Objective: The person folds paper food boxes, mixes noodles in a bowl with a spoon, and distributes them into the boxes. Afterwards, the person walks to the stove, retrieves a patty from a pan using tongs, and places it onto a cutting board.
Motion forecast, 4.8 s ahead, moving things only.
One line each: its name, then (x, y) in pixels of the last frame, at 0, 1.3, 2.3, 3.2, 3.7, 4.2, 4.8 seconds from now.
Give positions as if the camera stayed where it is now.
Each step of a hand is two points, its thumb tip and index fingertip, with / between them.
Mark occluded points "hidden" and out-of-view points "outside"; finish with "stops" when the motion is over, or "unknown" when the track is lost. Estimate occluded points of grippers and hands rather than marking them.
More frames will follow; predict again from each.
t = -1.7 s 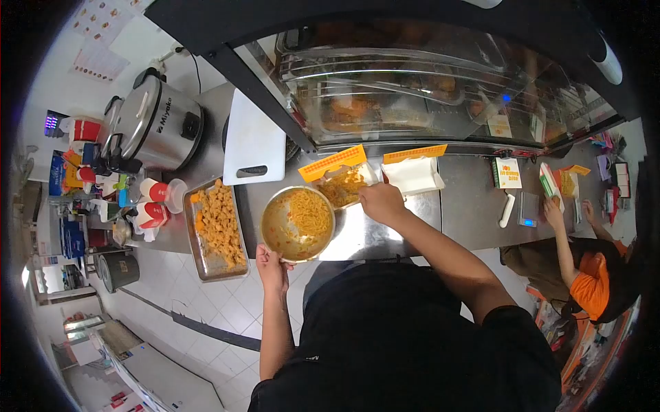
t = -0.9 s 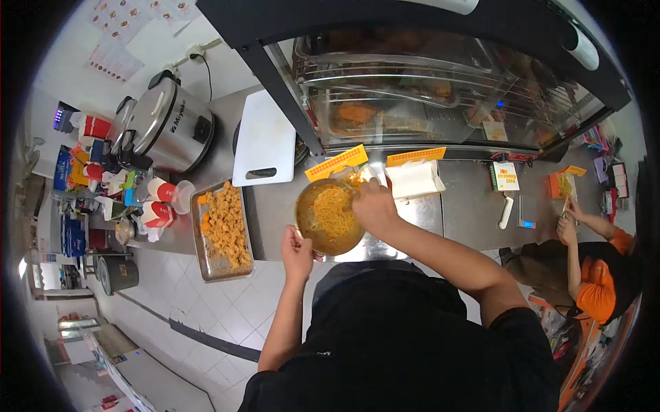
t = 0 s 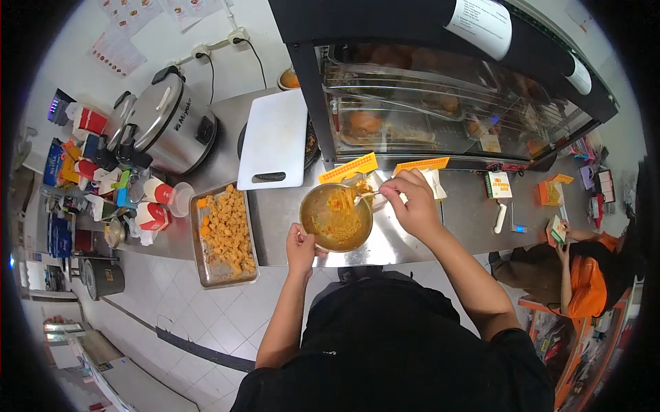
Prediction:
metal mixing bowl: (336, 217) (330, 213) (301, 237) (376, 209) (417, 188) stops
metal spoon: (367, 195) (375, 187) (364, 200) (401, 218) (442, 182) stops
left hand: (313, 235)/(309, 232) (308, 231)/(303, 231) (279, 257)/(272, 255) (352, 222)/(346, 221) (397, 188)/(390, 187) (397, 180)/(391, 179) (400, 185)/(393, 183)
right hand: (385, 191)/(388, 190) (386, 187)/(390, 185) (374, 207)/(377, 205) (420, 217)/(423, 217) (453, 183)/(454, 184) (447, 192)/(444, 187) (438, 198)/(436, 194)

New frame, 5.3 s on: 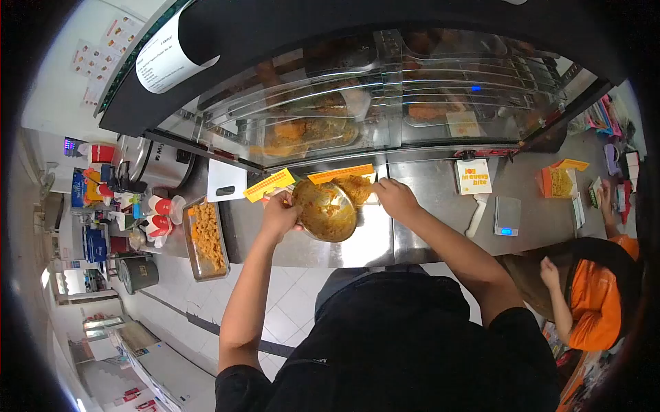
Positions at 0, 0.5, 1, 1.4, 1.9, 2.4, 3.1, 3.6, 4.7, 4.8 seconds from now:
metal mixing bowl: (325, 210) (299, 218) (253, 222) (253, 222) (255, 222) (256, 223) (258, 220) (257, 216) (243, 219) (234, 223)
metal spoon: (367, 186) (317, 194) (263, 230) (276, 205) (244, 229) (268, 223) (282, 226) (280, 224) (271, 216) (293, 208)
left hand: (300, 208)/(293, 206) (274, 234)/(271, 229) (240, 241)/(234, 240) (240, 239)/(234, 239) (242, 236)/(236, 232) (239, 238)/(234, 236) (242, 238)/(237, 238) (247, 238)/(242, 239) (237, 248)/(233, 248) (231, 249)/(228, 253)
right hand: (378, 196)/(376, 194) (328, 211)/(329, 212) (276, 233)/(273, 228) (280, 227)/(279, 221) (259, 230)/(262, 226) (278, 232)/(276, 227) (290, 233)/(291, 230) (290, 242)/(290, 227) (278, 227)/(275, 223) (297, 224)/(299, 220)

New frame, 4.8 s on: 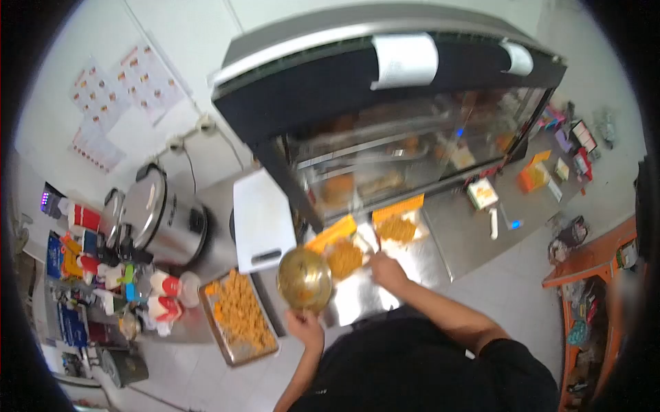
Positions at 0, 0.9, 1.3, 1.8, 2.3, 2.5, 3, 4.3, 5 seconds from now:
metal mixing bowl: (305, 279) (321, 289) (333, 276) (340, 266) (344, 263) (343, 260) (336, 266) (337, 263) (342, 252)
metal spoon: (364, 252) (369, 244) (359, 271) (346, 266) (361, 254) (356, 262) (357, 270) (361, 261) (366, 235)
left hand: (305, 309)/(302, 315) (315, 319)/(301, 315) (328, 304)/(313, 300) (332, 294)/(315, 287) (333, 293)/(327, 292) (337, 289)/(331, 291) (330, 292)/(324, 296) (328, 291)/(323, 291) (332, 281)/(328, 276)
right hand: (372, 265)/(371, 262) (379, 263)/(378, 260) (371, 287)/(370, 284) (367, 264)/(360, 261) (378, 263)/(376, 258) (371, 265)/(368, 264) (369, 275)/(369, 274) (373, 277)/(369, 277) (376, 241)/(374, 242)

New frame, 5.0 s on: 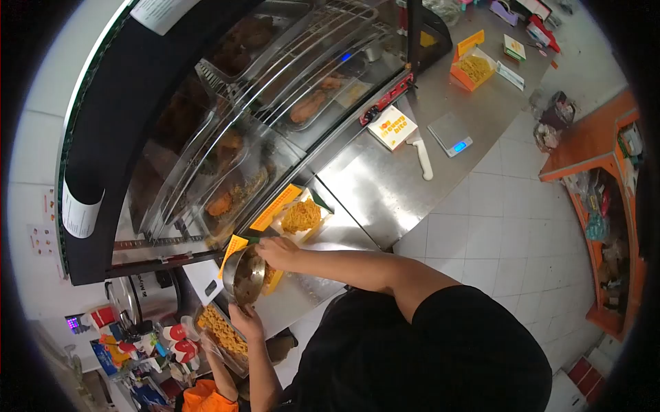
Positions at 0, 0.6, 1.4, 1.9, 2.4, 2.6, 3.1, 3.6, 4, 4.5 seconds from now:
metal mixing bowl: (243, 275) (261, 306) (346, 345) (422, 353) (456, 365) (446, 374) outside outside outside outside
metal spoon: (253, 253) (263, 317) (352, 357) (433, 367) (470, 378) (459, 384) outside outside outside outside
left hand: (244, 305)/(238, 303) (271, 328)/(266, 331) (360, 355)/(355, 356) (425, 362)/(419, 364) (451, 377)/(445, 374) (441, 387)/(433, 384) outside outside outside outside
right hand: (264, 254)/(265, 254) (270, 316)/(270, 295) (456, 296)/(460, 289) (502, 259)/(503, 253) (494, 275)/(491, 276) (480, 285)/(479, 277) (458, 350)/(458, 342) (458, 363)/(464, 356) (357, 399)/(360, 393) outside

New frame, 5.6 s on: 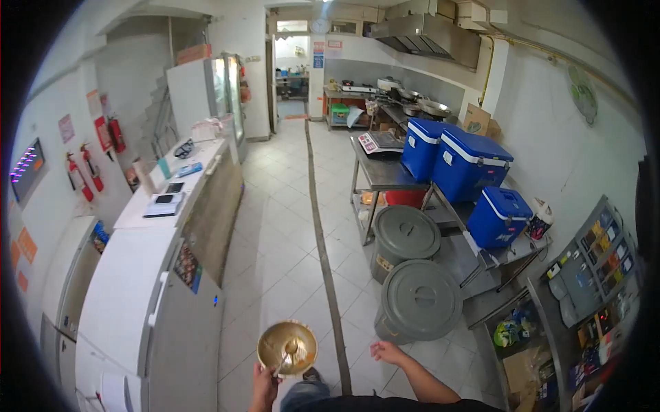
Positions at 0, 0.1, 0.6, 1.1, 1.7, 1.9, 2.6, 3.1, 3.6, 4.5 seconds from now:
metal mixing bowl: (287, 348) (302, 298) (366, 183) (391, 156) stops
metal spoon: (285, 357) (296, 298) (359, 171) (375, 130) hidden hidden hidden hidden hidden hidden
long metal tongs: hidden hidden hidden hidden hidden hidden (364, 98) (364, 98) (362, 87) (353, 83)
left hand: (273, 366)/(268, 360) (285, 311)/(281, 306) (355, 176)/(352, 174) (348, 119)/(349, 123) (332, 69)/(343, 71) (331, 66)/(339, 67) (333, 93)/(332, 94) (328, 101)/(326, 102) (328, 102)/(328, 104) (338, 89)/(338, 91)
right hand: (372, 352)/(370, 349) (380, 341)/(379, 341) (378, 212)/(379, 214) (359, 133)/(359, 135) (345, 106)/(346, 108) (337, 100)/(337, 101) (346, 105)/(348, 107) (361, 92)/(365, 92) (359, 84)/(362, 85) (352, 80)/(352, 81)

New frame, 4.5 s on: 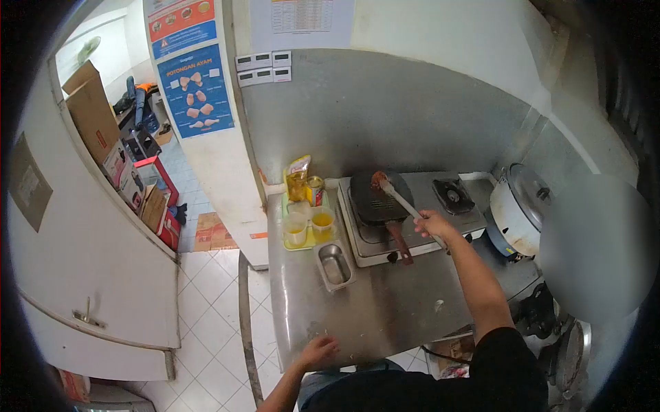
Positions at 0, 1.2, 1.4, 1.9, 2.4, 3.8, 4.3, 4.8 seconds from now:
long metal tongs: (410, 209) (404, 201) (387, 300) outside hidden hidden hidden hidden
browned patty: (378, 179) (380, 186) (360, 297) outside hidden hidden hidden hidden
left hand: (335, 343)/(336, 344) (388, 365)/(376, 361) outside outside unknown
right hand: (416, 220)/(416, 221) (422, 218)/(423, 209) (398, 243)/(392, 240) outside unknown

